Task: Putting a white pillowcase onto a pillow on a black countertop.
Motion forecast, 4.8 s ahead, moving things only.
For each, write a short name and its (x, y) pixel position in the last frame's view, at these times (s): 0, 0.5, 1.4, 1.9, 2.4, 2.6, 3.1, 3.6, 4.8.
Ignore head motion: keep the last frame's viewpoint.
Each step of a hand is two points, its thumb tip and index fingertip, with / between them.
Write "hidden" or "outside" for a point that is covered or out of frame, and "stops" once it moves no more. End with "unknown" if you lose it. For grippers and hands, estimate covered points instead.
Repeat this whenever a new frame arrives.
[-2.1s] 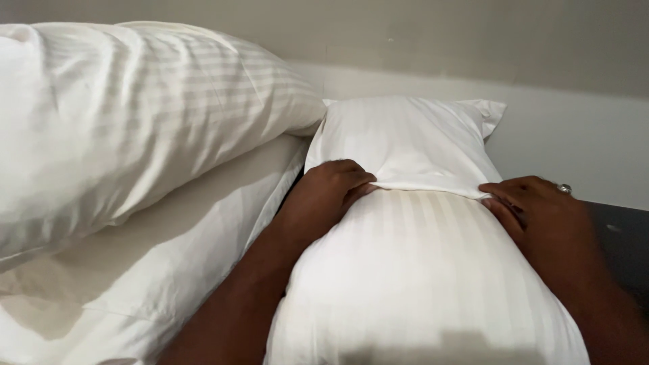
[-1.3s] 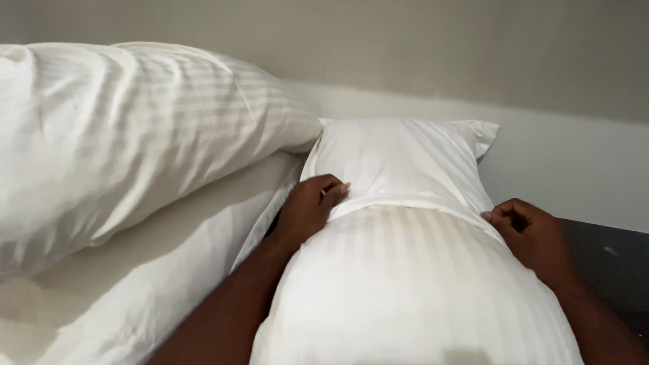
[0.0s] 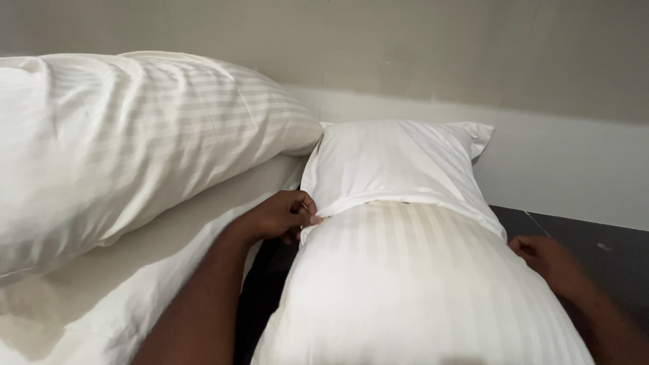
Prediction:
left hand: (320, 224)/(313, 221) (304, 260)/(313, 238) (319, 247)/(331, 235) (317, 248)/(326, 228) (315, 243)/(323, 222) (319, 228)/(322, 216) (303, 200)/(302, 182) (337, 199)/(336, 186) (353, 207)/(355, 198)
right hand: (508, 250)/(508, 260) (508, 271)/(505, 261) (578, 275)/(576, 265) (579, 301)/(574, 286) (585, 278)/(579, 262) (582, 250)/(576, 236) (546, 248)/(541, 230) (497, 233)/(499, 216) (498, 213)/(491, 211)

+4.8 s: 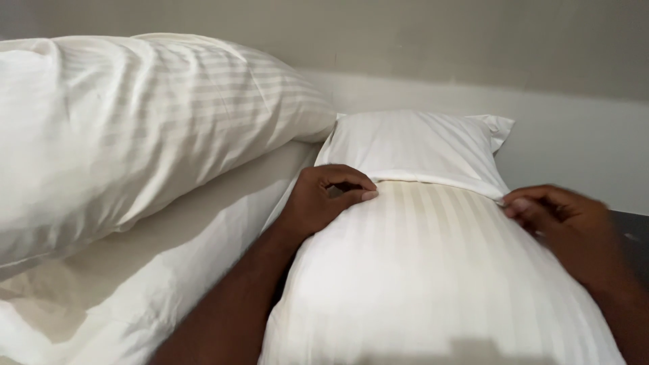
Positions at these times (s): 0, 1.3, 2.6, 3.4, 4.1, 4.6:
cream striped pillow: (434, 264) (422, 262) (424, 261) (420, 253) (415, 256) (424, 260)
left hand: (368, 197)/(370, 188) (308, 227)/(317, 204) (287, 227)/(288, 207) (310, 190)/(308, 173) (340, 175)/(338, 161) (344, 173)/(348, 175)
right hand: (518, 204)/(510, 201) (533, 251)/(525, 236) (599, 244)/(593, 229) (567, 243)/(563, 227) (516, 201)/(516, 189) (514, 200)/(507, 197)

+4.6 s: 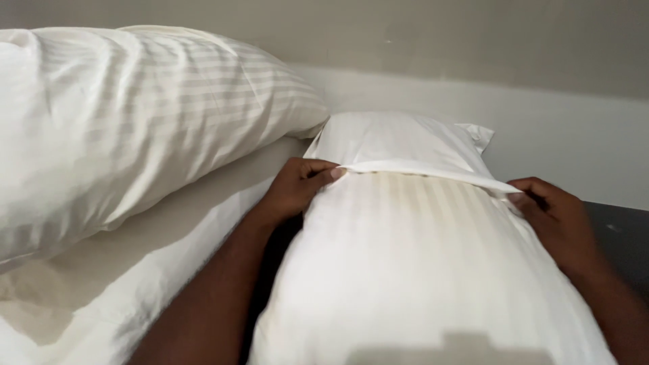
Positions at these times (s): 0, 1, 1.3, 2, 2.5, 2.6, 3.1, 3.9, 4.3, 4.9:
cream striped pillow: (421, 259) (427, 256) (426, 257) (439, 277) (432, 268) (430, 268) (425, 267) (424, 263) (429, 263) (425, 269)
white pillowcase: (401, 145) (403, 148) (403, 148) (431, 148) (411, 139) (406, 144) (413, 149) (411, 150) stops
left hand: (341, 172)/(344, 174) (380, 194)/(383, 189) (381, 195)/(385, 173) (409, 182)/(407, 174) (414, 176)/(410, 175) (412, 174)/(406, 176) (396, 176)/(387, 174) (356, 179)/(351, 180) (359, 174)/(353, 188) (339, 198)/(325, 202)
right hand: (510, 198)/(503, 195) (490, 204)/(487, 196) (493, 206)/(482, 187) (441, 188)/(442, 183) (441, 178)/(438, 173) (444, 177)/(442, 175) (462, 184)/(473, 187) (501, 204)/(500, 197) (506, 199)/(504, 208) (531, 223)/(530, 223)

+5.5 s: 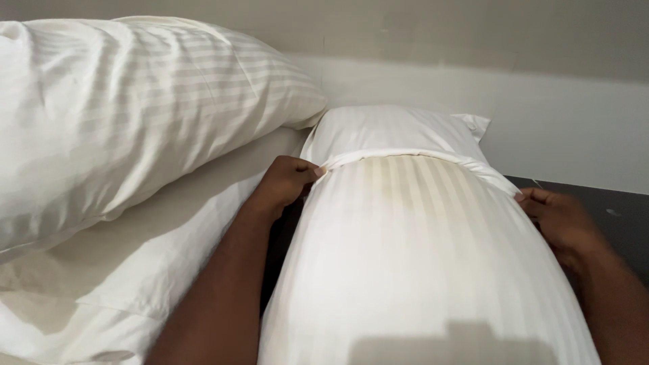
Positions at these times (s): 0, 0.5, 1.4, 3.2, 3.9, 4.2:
cream striped pillow: (418, 249) (426, 246) (434, 247) (425, 244) (428, 237) (427, 237)
white pillowcase: (398, 133) (409, 133) (414, 138) (406, 135) stops
left hand: (324, 172)/(323, 178) (330, 161)/(342, 169) (352, 172)/(349, 159) (347, 209)/(340, 146) (347, 192)/(353, 151) (345, 198)/(352, 155)
right hand: (522, 196)/(512, 202) (533, 204)/(522, 198) (511, 187)/(511, 179) unknown

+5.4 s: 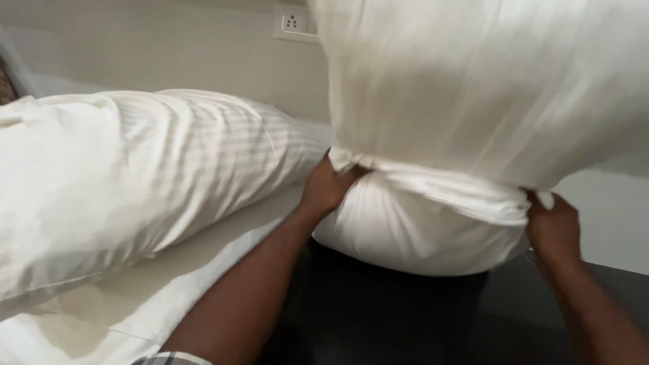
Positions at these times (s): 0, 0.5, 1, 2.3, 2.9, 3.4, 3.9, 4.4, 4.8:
cream striped pillow: (467, 101) (442, 70) (372, 187) (409, 189) (407, 194) (405, 190) stops
white pillowcase: (426, 221) (439, 237) (420, 286) (421, 279) (417, 288) (418, 292) (417, 290) (425, 291) (428, 291)
left hand: (368, 169)/(351, 154) (376, 131)/(366, 158) (365, 217)/(346, 198) (400, 220)/(394, 207) (376, 223)/(380, 218) (363, 215)/(362, 207) (356, 219)/(355, 212) (351, 220)/(354, 215) (357, 223)/(352, 213)
right hand: (533, 197)/(527, 203) (550, 139)/(543, 165) (490, 226)/(504, 221) (424, 224)/(426, 211) (449, 230)/(444, 218) (469, 232)/(468, 219) (480, 233)/(484, 226) (495, 233)/(498, 236) (500, 244)/(496, 233)

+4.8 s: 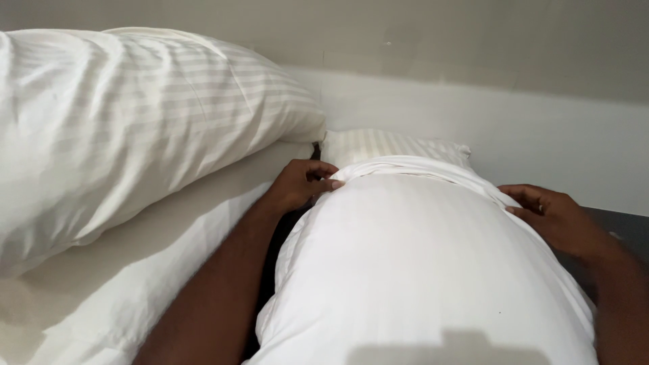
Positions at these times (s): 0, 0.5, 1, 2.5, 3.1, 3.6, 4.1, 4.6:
cream striped pillow: (398, 144) (397, 146) (399, 144) (413, 158) (400, 156) (399, 157) (404, 159) (395, 172)
white pillowcase: (421, 262) (421, 262) (416, 261) (412, 274) (411, 272) (415, 276) (411, 278) (407, 298)
left hand: (341, 185)/(336, 174) (342, 192)/(337, 179) (337, 187)/(325, 180) (380, 188)/(378, 179) (376, 186)/(370, 178) (379, 201)/(372, 189) (375, 191)/(358, 180) (340, 215)/(339, 204)
right hand: (506, 208)/(501, 196) (499, 214)/(500, 212) (502, 214)/(509, 211) (448, 195)/(456, 190) (451, 186)/(443, 180) (443, 201)/(448, 189) (451, 201)/(462, 193) (476, 239)/(463, 218)

